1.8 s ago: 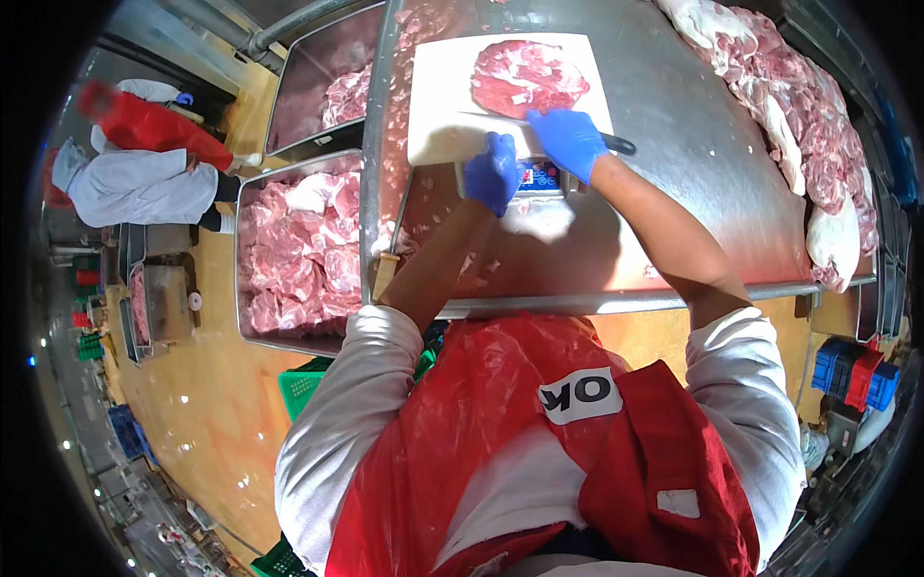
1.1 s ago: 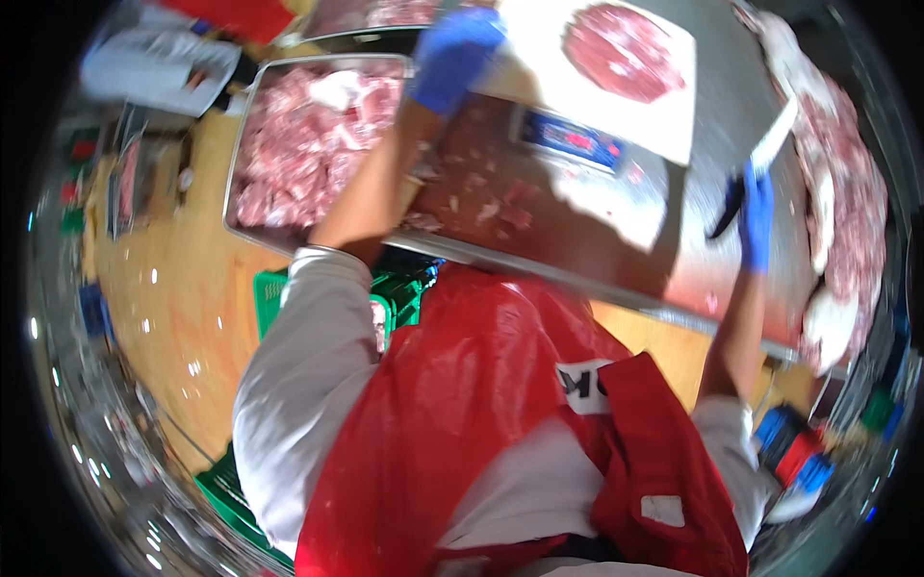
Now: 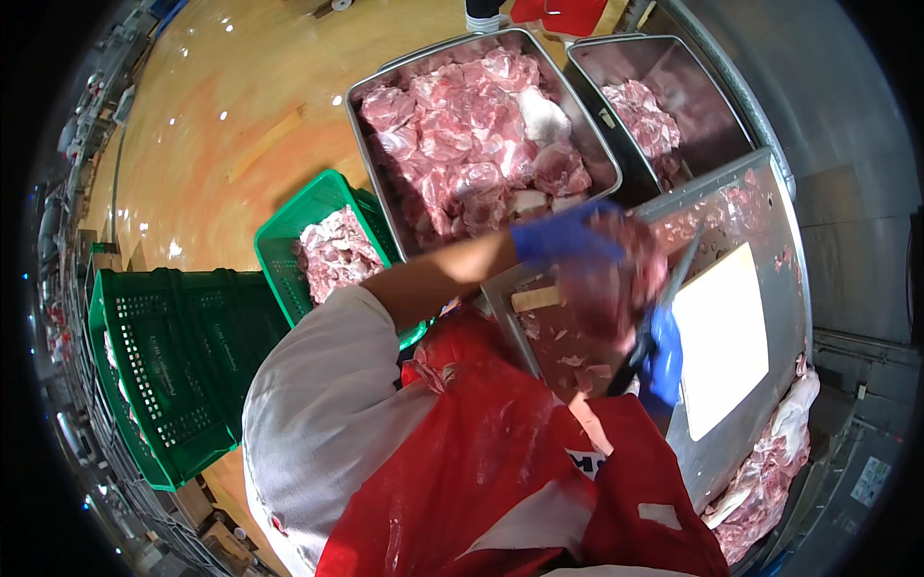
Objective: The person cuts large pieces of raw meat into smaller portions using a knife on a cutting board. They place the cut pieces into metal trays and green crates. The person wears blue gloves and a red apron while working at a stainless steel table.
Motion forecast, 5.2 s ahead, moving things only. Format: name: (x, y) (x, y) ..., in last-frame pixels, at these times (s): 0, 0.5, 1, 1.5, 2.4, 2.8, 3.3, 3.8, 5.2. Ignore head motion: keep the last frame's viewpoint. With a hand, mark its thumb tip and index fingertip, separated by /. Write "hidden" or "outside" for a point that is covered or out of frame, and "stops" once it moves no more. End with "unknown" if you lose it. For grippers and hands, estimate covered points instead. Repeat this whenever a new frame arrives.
black-handled knife: (661, 306) (614, 289) (635, 521) (627, 501) (654, 432) (651, 443) (646, 457) (653, 449) (656, 550)
round trimmed cut of meat: (612, 277) (559, 185) (559, 185) (559, 185) (559, 185) (559, 185) (559, 185) (559, 185) hidden
small meat scraps: (589, 375) (590, 374) (591, 372) (567, 343) hidden hidden hidden hidden hidden
left hand: (621, 256)/(632, 227) (543, 267)/(555, 249) (590, 370)/(625, 334) (563, 342)/(578, 337) (545, 347)/(550, 315) (555, 343)/(564, 333) (590, 353)/(587, 346) (596, 323)/(594, 316) (729, 471)/(738, 470)
right hand: (653, 322)/(643, 304) (616, 284)/(605, 265) (638, 523)/(639, 508) (627, 503)/(627, 490) (644, 440)/(637, 430) (641, 448)/(635, 438) (651, 460)/(643, 448) (654, 450)/(638, 439) (657, 548)/(654, 544)

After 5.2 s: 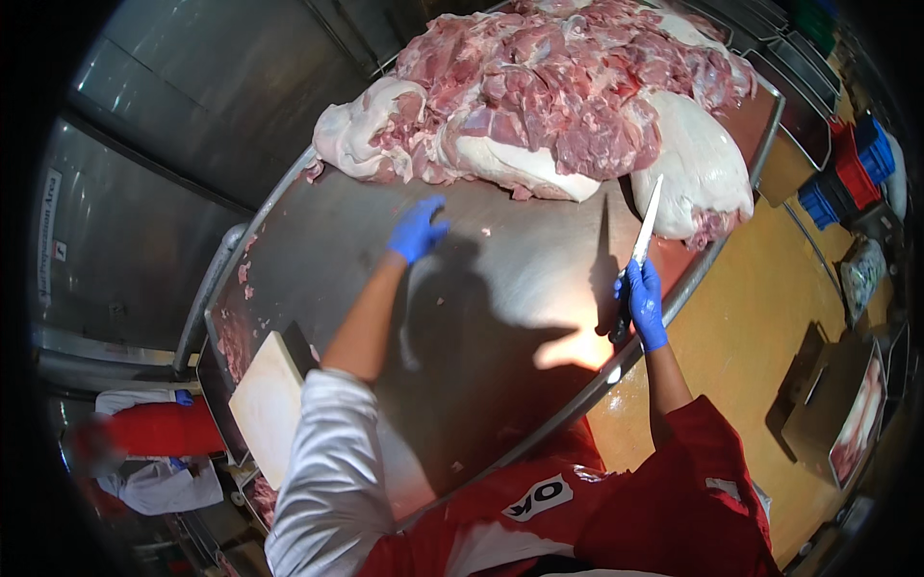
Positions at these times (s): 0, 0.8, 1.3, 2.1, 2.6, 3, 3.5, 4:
black-handled knife: (638, 257) (690, 265) (682, 284) (646, 288) (625, 301) (560, 315) (500, 224) (530, 335)
large boneless slab of meat: (556, 113) (571, 117) (571, 130) (572, 226) (548, 276) (490, 326) (451, 323) (423, 317)
left hand: (443, 222)/(440, 200) (520, 65)/(504, 68) (537, 96)/(525, 95) (504, 258)/(498, 247) (485, 355)/(479, 336) (466, 440)/(445, 402) (481, 402)/(463, 381) (397, 488)/(391, 483)
right hand: (631, 260)/(625, 269) (683, 270)/(678, 273) (677, 290)/(671, 295) (641, 295)/(640, 295) (621, 308)/(615, 298) (562, 325)/(555, 329) (487, 230)/(498, 231) (525, 343)/(525, 332)

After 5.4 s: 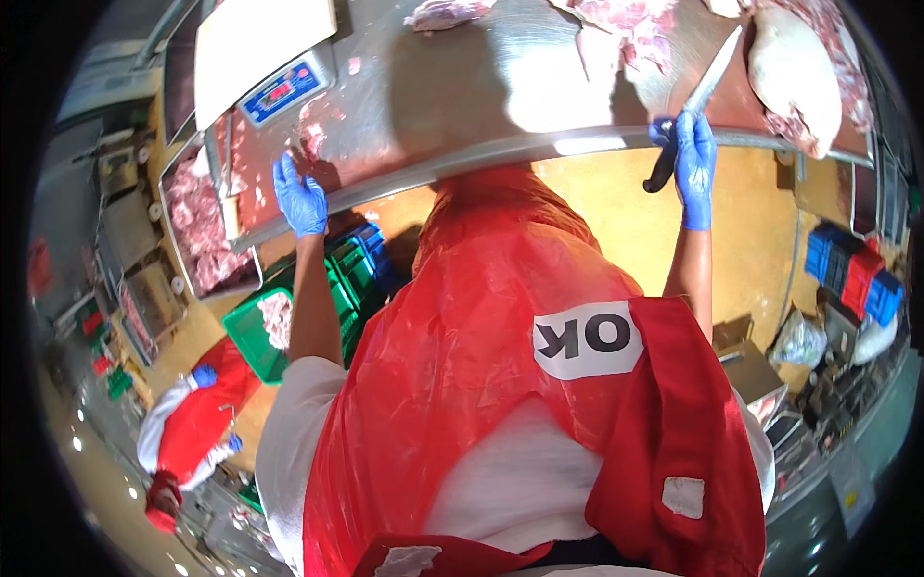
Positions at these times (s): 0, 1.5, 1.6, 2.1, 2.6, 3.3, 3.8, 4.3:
black-handled knife: (692, 111) (499, 120) (496, 114) (458, 42) (426, 159) (524, 6) (467, 32) (427, 146)
honing steel with cream handle: (228, 170) (250, 229) (250, 225) (274, 267) (299, 239) (316, 169) (241, 217) (206, 229)
left hand: (307, 176)/(294, 152) (337, 242)/(338, 235) (340, 242)/(342, 237) (380, 276)/(382, 285) (392, 253)/(392, 263) (309, 231)/(305, 236) (265, 238)/(256, 239) (287, 255)/(286, 254)
right hand: (683, 116)/(672, 115) (484, 121)/(485, 79) (480, 116)/(481, 74) (430, 46)/(420, 17) (416, 87)/(398, 59) (501, 56)/(493, 46) (468, 55)/(468, 40) (442, 137)/(420, 128)

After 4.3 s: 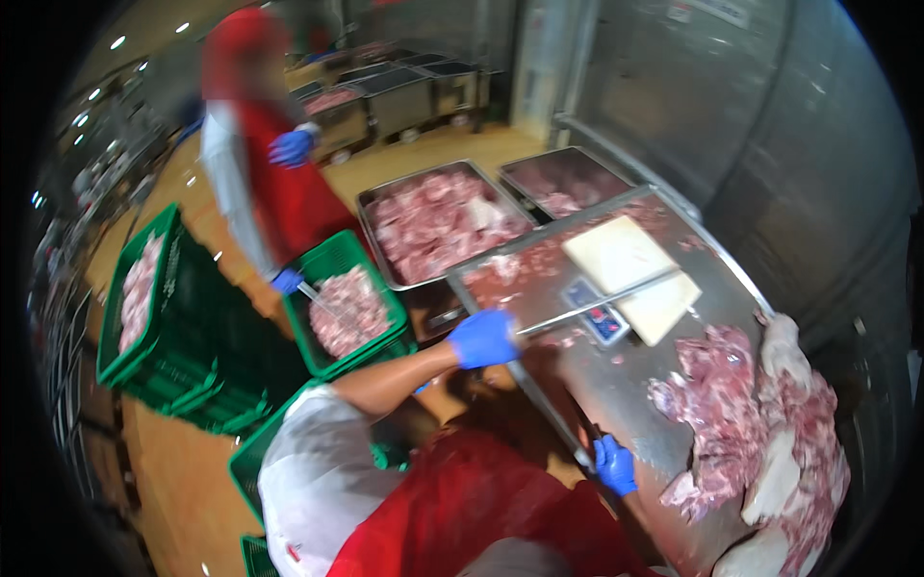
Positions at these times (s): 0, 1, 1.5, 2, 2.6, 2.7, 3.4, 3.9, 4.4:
black-handled knife: (592, 430) (671, 416) (586, 416) (584, 447) (605, 444) (718, 447) (687, 456) (701, 445) (716, 434)
honing steel with cream handle: (575, 313) (585, 357) (625, 336) (583, 342) (657, 438) (654, 422) (455, 280) (505, 285) (505, 285)
left hand: (518, 363)/(515, 360) (521, 358)/(514, 355) (528, 329)/(521, 324) (520, 393)/(515, 393) (578, 474)/(569, 469) (570, 452)/(560, 444) (445, 317)/(436, 313) (576, 363)/(583, 356) (699, 381)/(702, 366)
right hand: (603, 436)/(602, 421) (650, 422)/(648, 420) (607, 413)/(610, 413) (600, 451)/(609, 434) (668, 438)/(669, 429) (718, 444)/(727, 439) (696, 466)/(690, 468) (691, 452)/(687, 457) (710, 435)/(707, 439)

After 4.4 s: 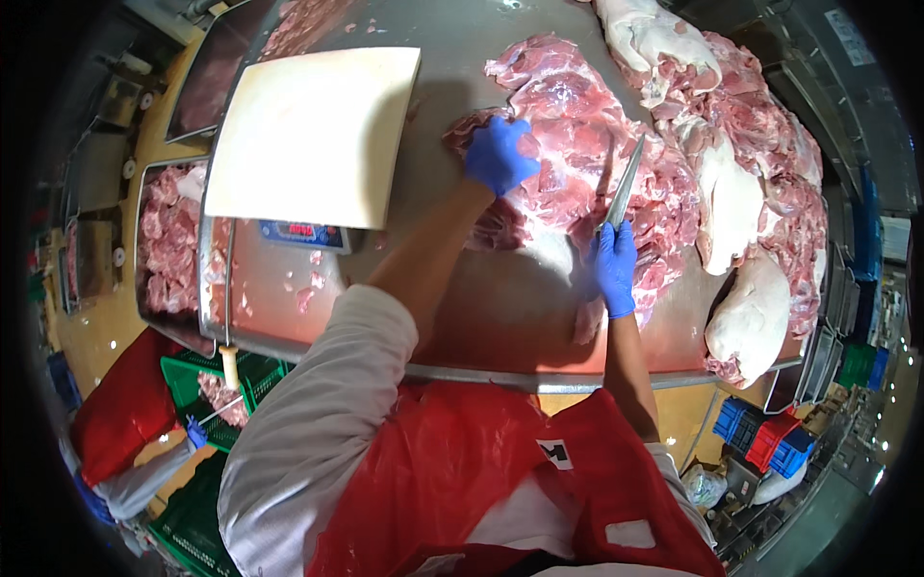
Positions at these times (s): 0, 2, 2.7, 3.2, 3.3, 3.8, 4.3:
black-handled knife: (615, 216) (478, 220) (592, 333) (609, 280) (614, 286) (631, 272) (658, 253)
large boneless slab of meat: (577, 166) (578, 211) (574, 208) (574, 208) (574, 208) (574, 208) (601, 220)
narrow strip of meat: hidden (487, 294) (457, 479) (162, 134) (137, 70) hidden hidden
left hand: (537, 158)/(529, 133) (467, 290)/(455, 269) (439, 491)/(408, 478) unknown
right hand: (605, 224)/(605, 228) (504, 245)/(505, 233) (583, 349)/(583, 339) (600, 284)/(597, 280) (605, 291)/(602, 288) (621, 281)/(621, 280) (649, 268)/(653, 265)

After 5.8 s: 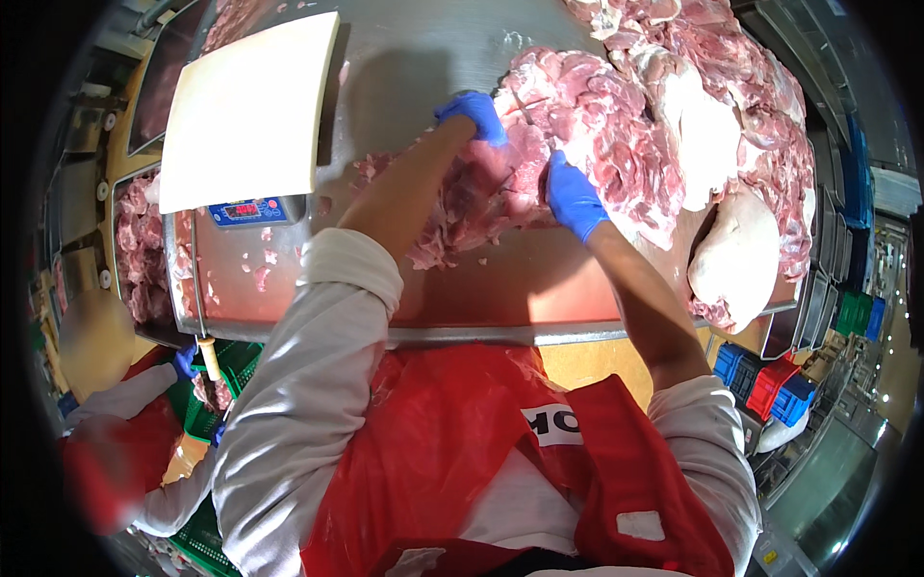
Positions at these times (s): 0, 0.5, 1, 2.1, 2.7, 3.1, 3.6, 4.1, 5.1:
black-handled knife: (546, 141) (580, 230) (553, 235) (499, 245) (497, 331) (421, 273) (366, 182) (301, 61) (291, 141)
large boneless slab of meat: (556, 151) (553, 200) (551, 208) (533, 202) stops
thick cut of meat with fat: hidden (449, 248) (446, 251) (413, 269) (376, 311) (300, 422) (210, 162) (252, 117) (234, 114)
left hand: (493, 138)/(484, 119) (486, 187)/(471, 173) (484, 192)/(480, 184) (442, 219)/(436, 204) (357, 320)/(344, 319) (177, 384)/(150, 410) (97, 125)/(83, 106) (230, 135)/(225, 131) (202, 79)/(232, 41)
right hand: (556, 178)/(559, 174) (579, 249)/(583, 238) (552, 248)/(551, 234) (506, 259)/(507, 249) (509, 345)/(511, 335) (417, 274)/(419, 277) (326, 174)/(276, 172) (290, 42)/(287, 50) (287, 123)/(284, 119)

